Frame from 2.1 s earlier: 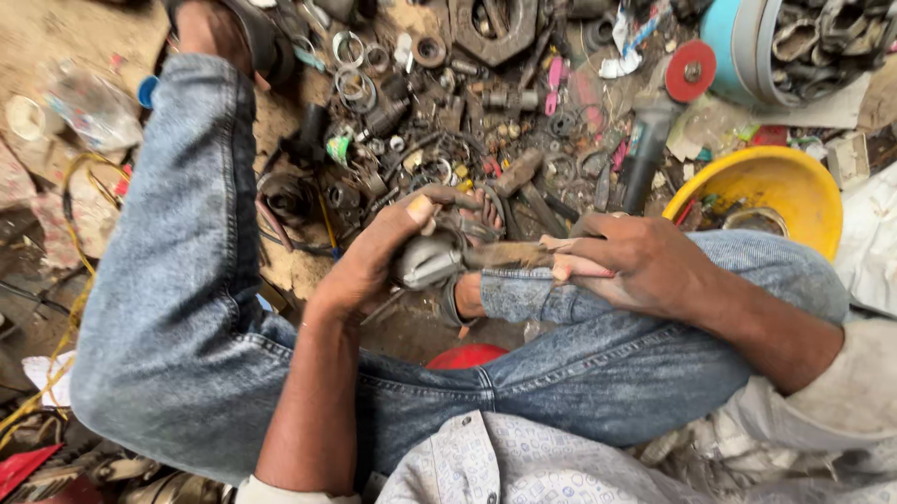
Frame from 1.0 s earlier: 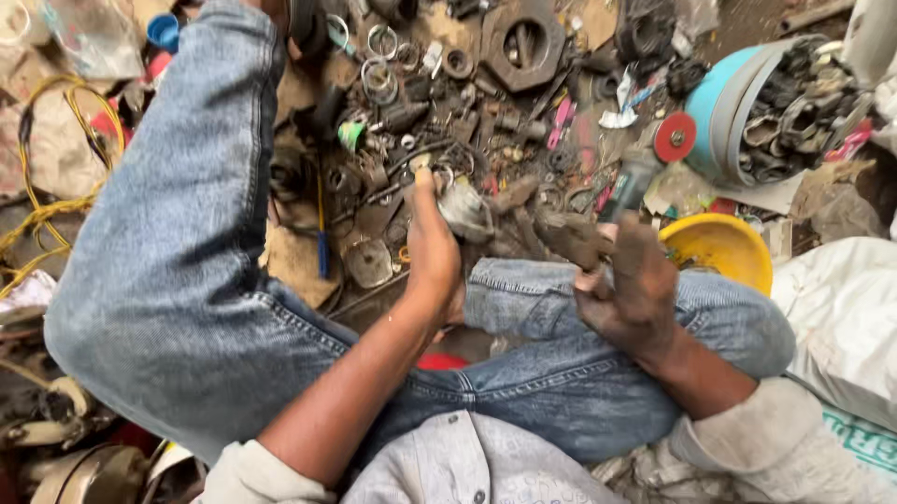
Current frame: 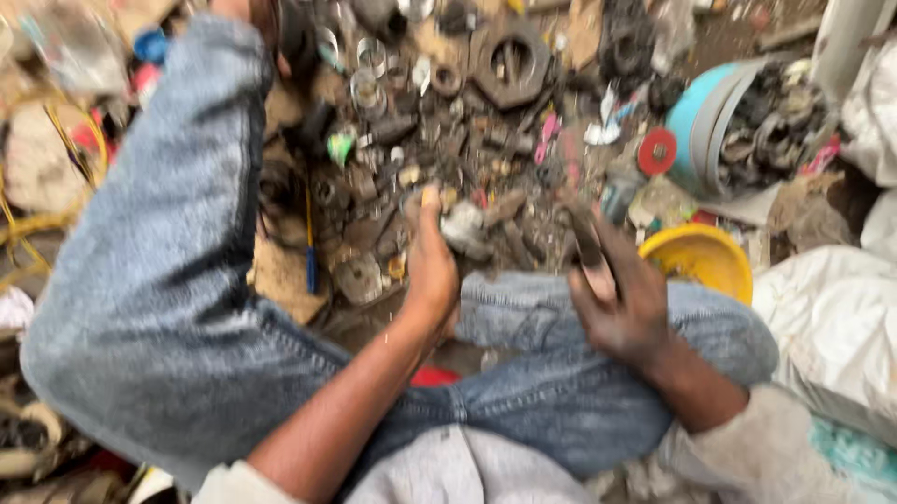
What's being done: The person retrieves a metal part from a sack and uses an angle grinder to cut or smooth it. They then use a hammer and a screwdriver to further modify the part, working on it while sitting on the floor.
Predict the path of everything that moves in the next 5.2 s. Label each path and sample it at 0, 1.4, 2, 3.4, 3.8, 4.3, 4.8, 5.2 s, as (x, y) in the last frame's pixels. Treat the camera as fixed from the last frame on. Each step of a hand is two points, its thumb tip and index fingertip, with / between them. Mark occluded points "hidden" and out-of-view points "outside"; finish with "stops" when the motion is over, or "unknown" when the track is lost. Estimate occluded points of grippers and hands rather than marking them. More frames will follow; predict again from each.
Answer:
round grey metal cap part: (465, 228) (478, 224) (482, 218) (430, 211) (446, 224) (450, 241) (452, 231) (453, 217)
rusty pliers with pink handles: (589, 252) (517, 265) (594, 233) (543, 262) (547, 263) (542, 272) (557, 258) (531, 260)
left hand: (427, 203)/(463, 204) (442, 207)/(439, 181) (448, 212)/(456, 182) (361, 170)/(448, 162) (381, 171)/(479, 177) (415, 166)/(467, 211) (416, 160)/(479, 201) (412, 174)/(446, 181)
right hand: (573, 276)/(588, 223) (545, 290)/(534, 275) (568, 264)/(575, 249) (542, 303)/(538, 270) (545, 302)/(543, 272) (559, 312)/(551, 274) (564, 299)/(566, 273) (547, 307)/(545, 273)

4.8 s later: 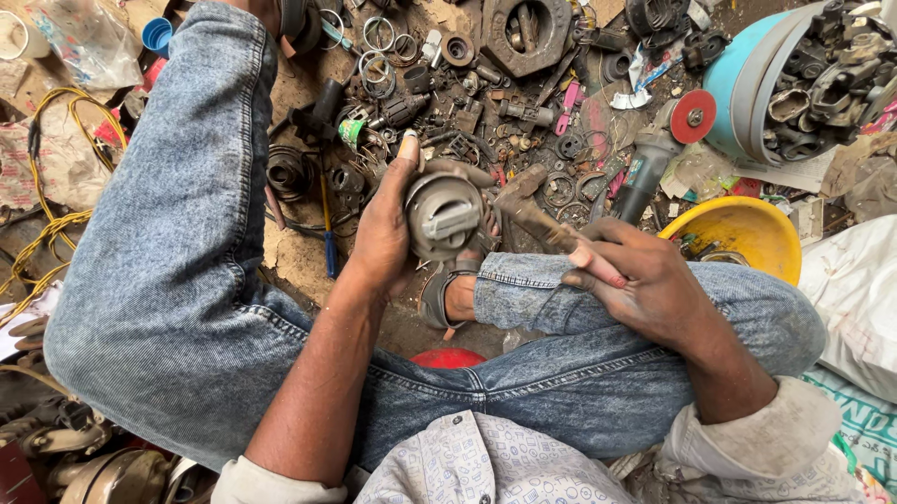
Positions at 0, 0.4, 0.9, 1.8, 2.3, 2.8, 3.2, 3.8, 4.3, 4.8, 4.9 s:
round grey metal cap part: (446, 216) (451, 200) (455, 179) (450, 199) (461, 220) (463, 204) (457, 217) (461, 221) (452, 232) (428, 234) (431, 239)
rusty pliers with pink handles: (561, 238) (537, 241) (570, 270) (581, 266) (511, 239) (591, 259) (573, 209) (569, 215) (562, 232) (556, 245) (557, 253)
left hand: (403, 143)/(474, 182) (404, 158)/(443, 162) (412, 171)/(425, 163) (403, 182)/(412, 165) (419, 182)/(440, 185) (423, 184)/(444, 189) (417, 184)/(451, 170) (394, 167)/(491, 174) (379, 167)/(484, 186) (362, 151)/(465, 187) (370, 153)/(465, 195)
right hand: (570, 281)/(571, 254) (552, 290)/(548, 255) (538, 290)/(536, 270) (528, 295)/(523, 261) (523, 277)/(530, 263) (536, 292)/(548, 276) (551, 261)/(555, 259) (557, 260)/(553, 241) (560, 271)/(555, 250) (586, 272)/(574, 247) (582, 277)/(578, 240)

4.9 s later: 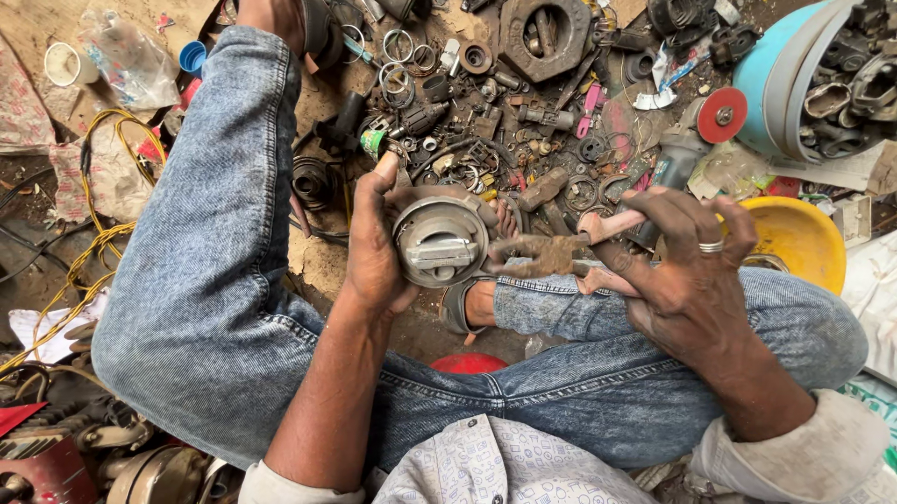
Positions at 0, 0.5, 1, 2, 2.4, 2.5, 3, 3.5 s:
round grey metal cap part: (440, 242) (458, 250) (465, 253) (521, 159) (571, 31) (585, 33) (568, 45) (571, 46)
rusty pliers with pink handles: (575, 255) (570, 257) (565, 267) (637, 192) (612, 164) (606, 188) stops
rusty steel chisel: (576, 80) (576, 80) (576, 80) (576, 80) (576, 80) (576, 80) (590, 75) (605, 71)
left hand: (379, 160)/(474, 199) (417, 174)/(483, 211) (444, 186)/(474, 207) (548, 186)/(521, 126) (576, 73)/(573, 2) (579, 68)/outside (554, 79)/(561, 10) (553, 82)/(567, 12)
right hand: (596, 280)/(590, 242) (593, 284)/(591, 231) (607, 295)/(590, 246) (640, 207)/(644, 188) (614, 162)/(623, 158) (612, 121)/(618, 120) (600, 70)/(634, 52) (600, 75)/(616, 62)

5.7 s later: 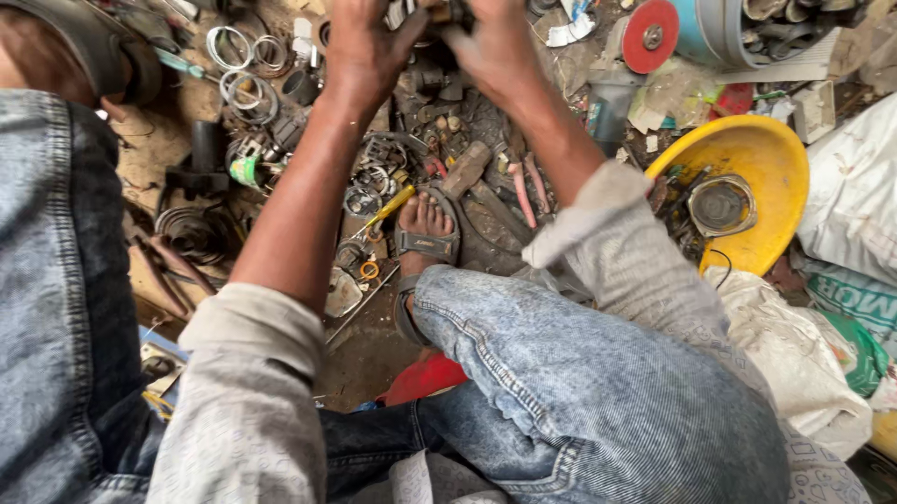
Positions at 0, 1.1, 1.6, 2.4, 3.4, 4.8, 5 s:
small sledge hammer: (472, 179) outside (760, 61) (484, 18) (524, 32) (505, 69) (519, 55)
rusty steel chisel: (446, 11) outside (424, 1) (428, 31) outside (383, 2) (393, 0)
left hand: (425, 18)/outside (425, 29)/outside (429, 27)/outside (410, 12)/outside (415, 5)/outside (388, 23)/outside (396, 23)/outside
right hand: (454, 34)/outside (541, 99)/(535, 65) (558, 88)/(574, 35) (505, 73)/(528, 17) (537, 113)/(552, 56) (510, 129)/(527, 87) (521, 122)/(538, 78)

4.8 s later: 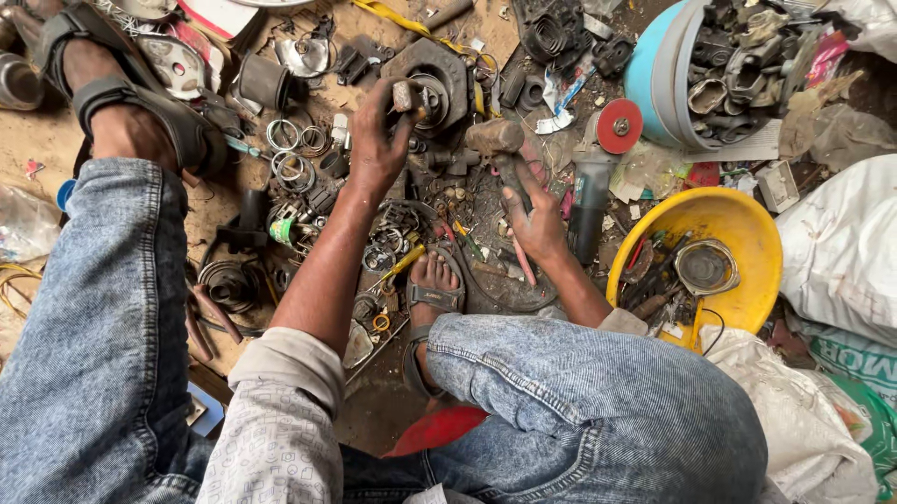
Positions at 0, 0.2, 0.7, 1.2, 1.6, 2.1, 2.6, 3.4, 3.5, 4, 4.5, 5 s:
round grey metal cap part: (429, 99) (429, 99) (429, 99) (429, 99) (429, 99) (429, 99) (429, 99) (429, 99) (429, 99) (429, 99) (420, 91) (440, 155)
small sledge hammer: (498, 146) (507, 135) (513, 120) (516, 91) (631, 86) (647, 78) (567, 61) (481, 214) (481, 213) (494, 222) stops
rusty steel chisel: (405, 98) (411, 97) (416, 95) (441, 86) (442, 106) (442, 103) (435, 97) (374, 76) (347, 85) (361, 147) (362, 155) (362, 155)
left hand: (408, 112)/(407, 84) (414, 112)/(414, 82) (423, 107)/(423, 79) (439, 110)/(437, 75) (433, 108)/(427, 75) (432, 109)/(425, 73) (424, 110)/(417, 77) (391, 88)/(376, 68) (370, 99)/(353, 79) (362, 159)/(347, 144) (380, 133)/(392, 137) (398, 133)/(441, 127)
right hand: (503, 190)/(516, 160) (511, 185)/(524, 153) (521, 174)/(534, 141) (507, 160)/(510, 133) (549, 151)/(550, 128) (557, 152)/(559, 135) (538, 133)/(543, 117) (497, 243)/(504, 214) (498, 246)/(504, 220) (447, 156)/(455, 91) (422, 130)/(423, 77) (464, 176)/(459, 123)

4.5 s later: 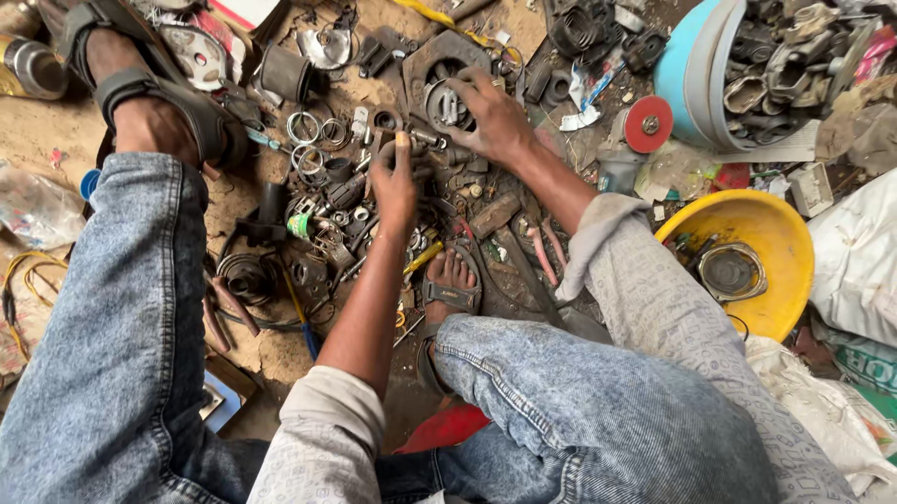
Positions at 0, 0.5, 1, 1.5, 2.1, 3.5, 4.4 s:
round grey metal cap part: (447, 106) (475, 189) (633, 218) (661, 278) (642, 243) (635, 327) outside
left hand: (402, 138)/(413, 140) (422, 144)/(466, 136) (578, 199)/(558, 174) (497, 184)/(551, 179) (488, 181)/(532, 179) (496, 189)/(555, 181) (318, 382)/(371, 347)
right hand: (445, 134)/(449, 79) (489, 193)/(485, 135) (555, 198)/(536, 209) (560, 224)/(563, 238) outside outside (500, 272)/(498, 260)

